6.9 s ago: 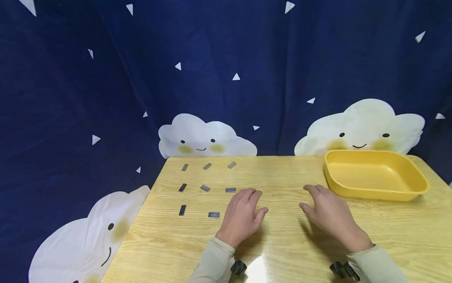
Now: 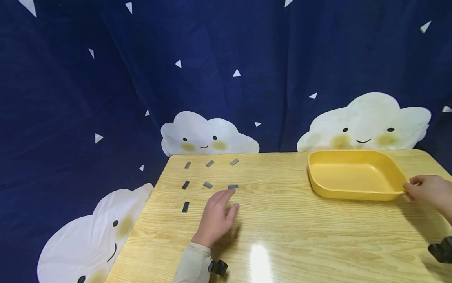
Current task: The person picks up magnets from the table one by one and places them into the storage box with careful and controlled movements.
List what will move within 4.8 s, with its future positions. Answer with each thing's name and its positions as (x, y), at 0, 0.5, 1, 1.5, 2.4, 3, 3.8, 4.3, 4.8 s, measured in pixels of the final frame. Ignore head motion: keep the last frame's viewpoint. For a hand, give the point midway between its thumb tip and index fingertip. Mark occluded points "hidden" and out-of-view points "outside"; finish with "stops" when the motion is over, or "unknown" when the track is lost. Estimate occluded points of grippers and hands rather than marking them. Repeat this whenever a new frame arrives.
yellow plastic storage box: hidden hidden hidden (320, 180) (310, 183) (310, 183) (299, 187) (297, 191) (293, 196)

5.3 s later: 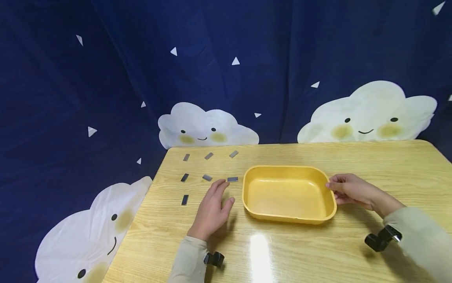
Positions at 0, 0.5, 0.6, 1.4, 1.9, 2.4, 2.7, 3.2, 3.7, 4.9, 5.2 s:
left hand: (233, 189) (229, 189) (228, 189) (220, 185) (198, 171) (182, 165) (178, 162) (189, 161) (195, 160) (191, 166) (190, 164)

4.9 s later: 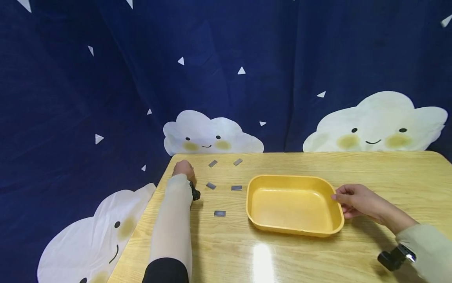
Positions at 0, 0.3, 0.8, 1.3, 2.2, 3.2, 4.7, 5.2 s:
small gray rectangular magnet: hidden hidden hidden hidden (184, 152) (197, 147) (243, 173) (249, 175)
left hand: (195, 173) (194, 172) (193, 171) (195, 172) (184, 157) (199, 150) (245, 176) (250, 178)

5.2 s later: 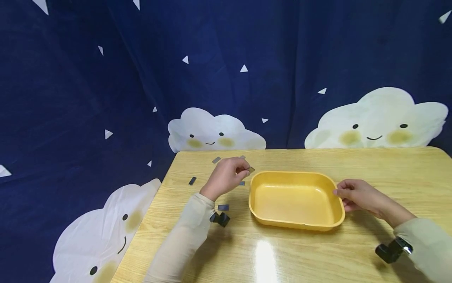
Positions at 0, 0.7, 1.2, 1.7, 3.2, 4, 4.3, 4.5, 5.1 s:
small gray rectangular magnet: (251, 169) (262, 169) (272, 171) (274, 168) (296, 182) (305, 184) (307, 185) (306, 186) (301, 197)
left hand: (252, 172) (263, 171) (272, 173) (274, 170) (295, 183) (301, 184) (303, 185) (303, 188) (301, 196)

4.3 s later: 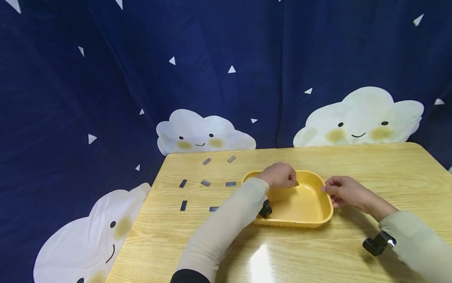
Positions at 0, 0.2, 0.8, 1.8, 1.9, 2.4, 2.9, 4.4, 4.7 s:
small gray rectangular magnet: (297, 183) (296, 185) (291, 195) stops
left hand: (292, 184) (292, 186) (291, 194) (289, 194) (289, 194) (288, 186) (296, 180) (254, 163) (235, 162)

